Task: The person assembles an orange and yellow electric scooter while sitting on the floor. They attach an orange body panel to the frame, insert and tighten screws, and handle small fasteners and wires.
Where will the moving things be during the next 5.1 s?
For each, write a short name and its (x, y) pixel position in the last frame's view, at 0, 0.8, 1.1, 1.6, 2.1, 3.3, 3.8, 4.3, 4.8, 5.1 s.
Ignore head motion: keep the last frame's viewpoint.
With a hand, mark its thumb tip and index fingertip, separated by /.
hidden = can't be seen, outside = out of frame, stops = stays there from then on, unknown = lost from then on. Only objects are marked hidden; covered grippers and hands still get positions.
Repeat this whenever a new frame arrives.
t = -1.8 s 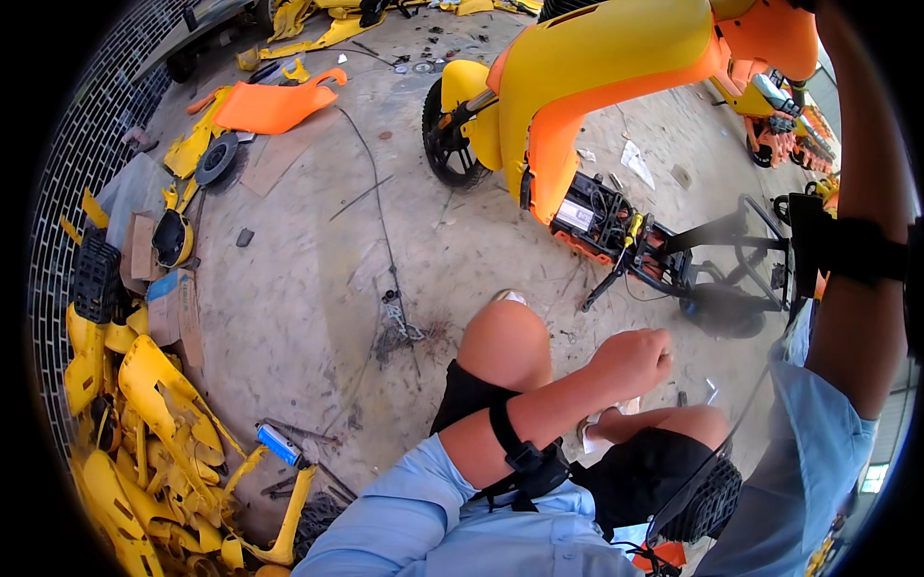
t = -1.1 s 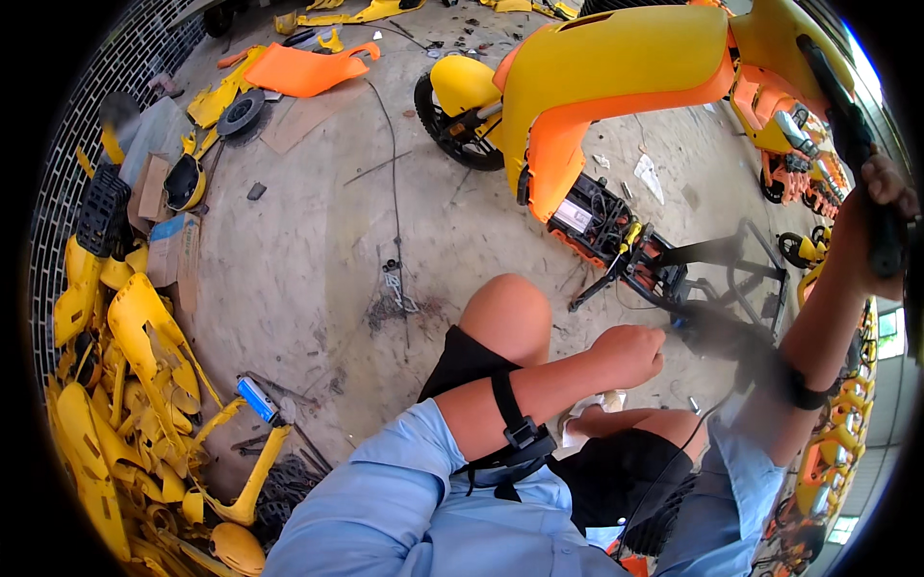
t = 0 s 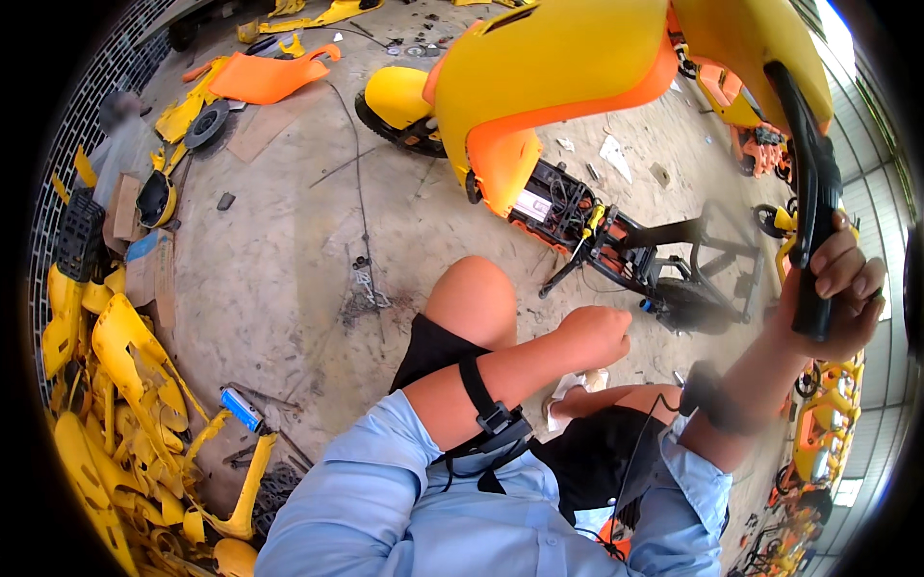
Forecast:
orange and yellow electric scooter: (502, 153) (470, 143) (495, 142) (499, 137) (549, 130) (549, 130) (549, 130) (549, 130) (553, 89) (562, 94)
left hand: (623, 338)/(612, 334) (632, 347)/(621, 339) (630, 354)/(618, 346) (628, 347)/(617, 341) (603, 324)/(580, 323) (595, 232)/(590, 255) (599, 228)/(598, 253) (540, 143)/(532, 166) (638, 18)/outside (639, 16)/outside
right hand: (871, 299)/(854, 286) (901, 269)/(886, 244) unknown

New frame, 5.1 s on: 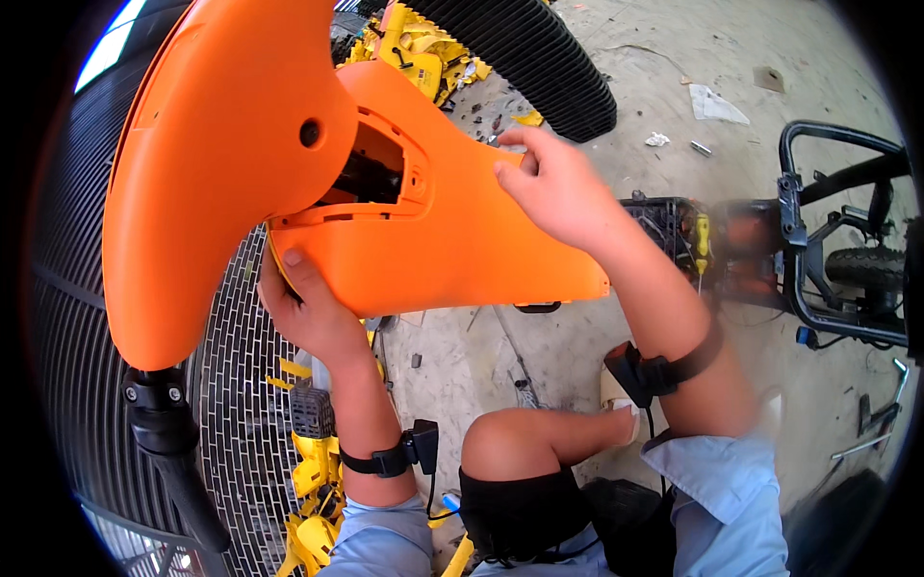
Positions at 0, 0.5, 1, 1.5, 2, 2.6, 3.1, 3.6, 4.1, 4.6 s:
orange and yellow electric scooter: (469, 231) (504, 220) (502, 222) (505, 227) (506, 225) (501, 227) (512, 225) (497, 228) (493, 226) (484, 234)
left hand: (288, 250)/(278, 232) (274, 251)/(277, 231) (278, 248)/(279, 227) (272, 249)/(278, 231) (273, 260)/(282, 237) (273, 255)/(288, 237) (270, 256)/(279, 235) (279, 252)/(286, 230) (285, 251)/(288, 228) (311, 238)/(289, 222)
right hand: (510, 167)/(515, 141) (739, 64)/(735, 62) (786, 150)/(809, 165) (785, 192)/(804, 194) (784, 192)/(804, 203) (785, 197)/(802, 205) (785, 206)/(796, 217) (783, 205)/(789, 211) (779, 199)/(792, 213) (721, 227)/(765, 208)

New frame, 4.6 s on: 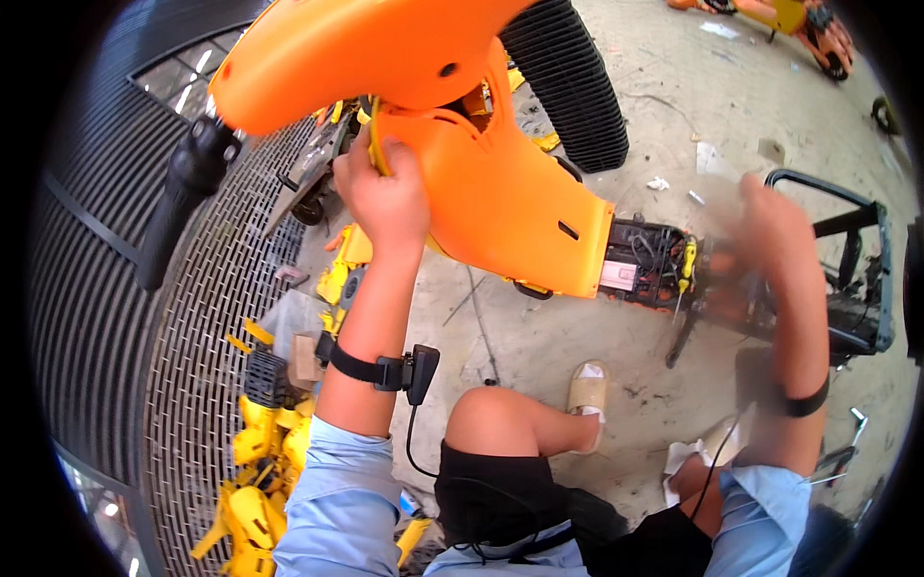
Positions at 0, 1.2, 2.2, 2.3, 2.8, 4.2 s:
orange and yellow electric scooter: (505, 213) (546, 239) stops
left hand: (396, 141)/(376, 125) (539, 317)/(551, 317) (540, 292)/(564, 324) (541, 292)/(567, 320) (568, 301)/(581, 288) (560, 283)/(595, 289)
right hand: (714, 211)/(746, 207) (766, 308)/(760, 312) (818, 293)/(804, 311) stops

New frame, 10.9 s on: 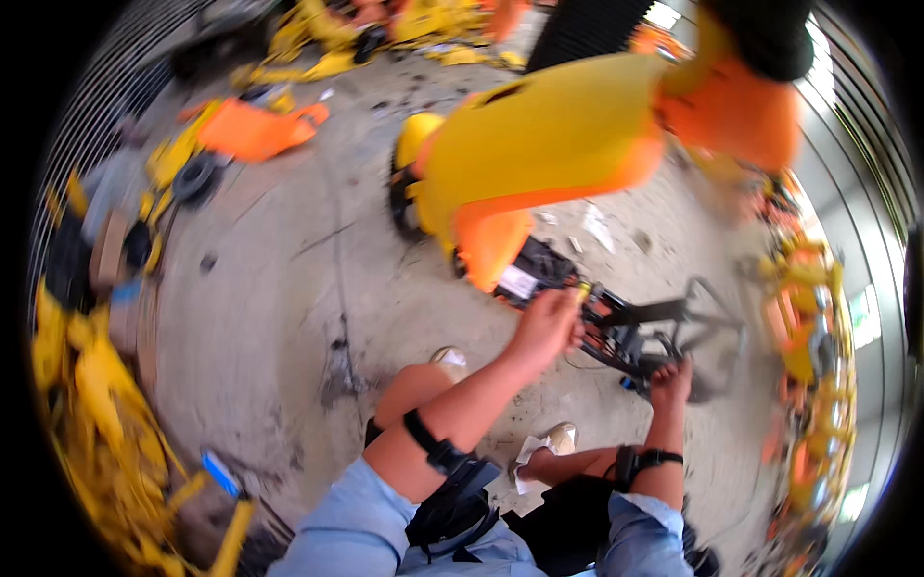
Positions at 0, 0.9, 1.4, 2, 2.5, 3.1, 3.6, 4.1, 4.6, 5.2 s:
handful of small black screws: hidden hidden (556, 335) (561, 332) (563, 334) (562, 334) (563, 335) (563, 337) (579, 348) (597, 361)
left hand: (574, 292)/(576, 315) (558, 343)/(567, 333) (558, 338)/(564, 328) (559, 321)/(563, 325) (562, 322)/(565, 327) (562, 323)/(565, 328) (563, 325)/(566, 329) (563, 326)/(566, 330) (566, 323)/(567, 336) (599, 337)/(610, 346)
right hand: (688, 355)/(679, 364) (640, 351)/(641, 334) (659, 348)/(658, 335) (648, 343)/(645, 331) (648, 344)/(644, 330) (653, 343)/(644, 333) (654, 344)/(644, 333) (654, 344)/(645, 333) (666, 334)/(656, 336) (629, 355)/(628, 344)

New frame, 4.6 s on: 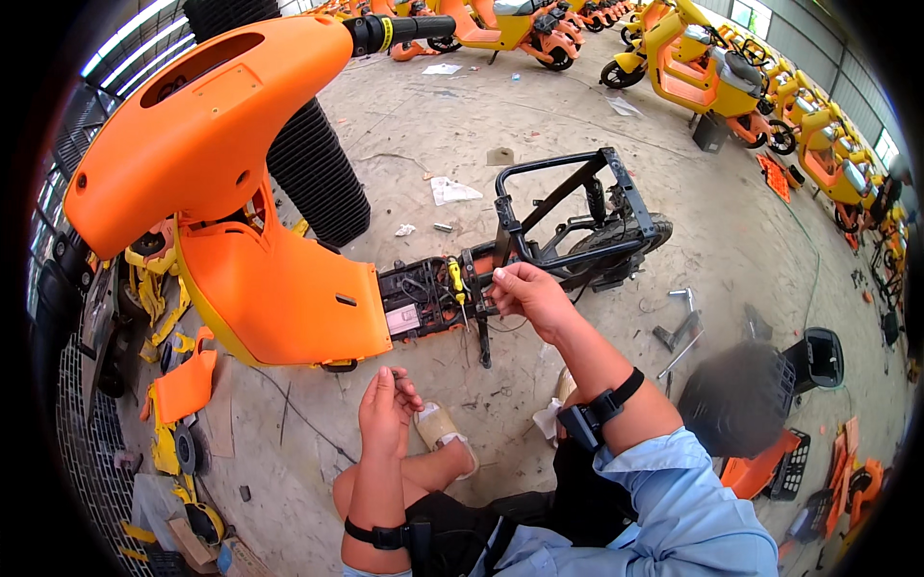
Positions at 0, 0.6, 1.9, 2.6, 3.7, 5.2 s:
handful of small black screws: (417, 375) (439, 373) (347, 389) (348, 386) (352, 391) (455, 384)
left hand: (384, 371)/(403, 373) (418, 355)/(442, 348) (338, 380)/(343, 356) (329, 371)/(344, 361) (344, 378)/(350, 356) (451, 373)/(464, 343)
right hand: (497, 274)/(494, 282) (453, 347)/(451, 333) (493, 336)/(497, 329) (503, 333)/(510, 322) (498, 336)/(508, 325) (734, 224)/(713, 231)

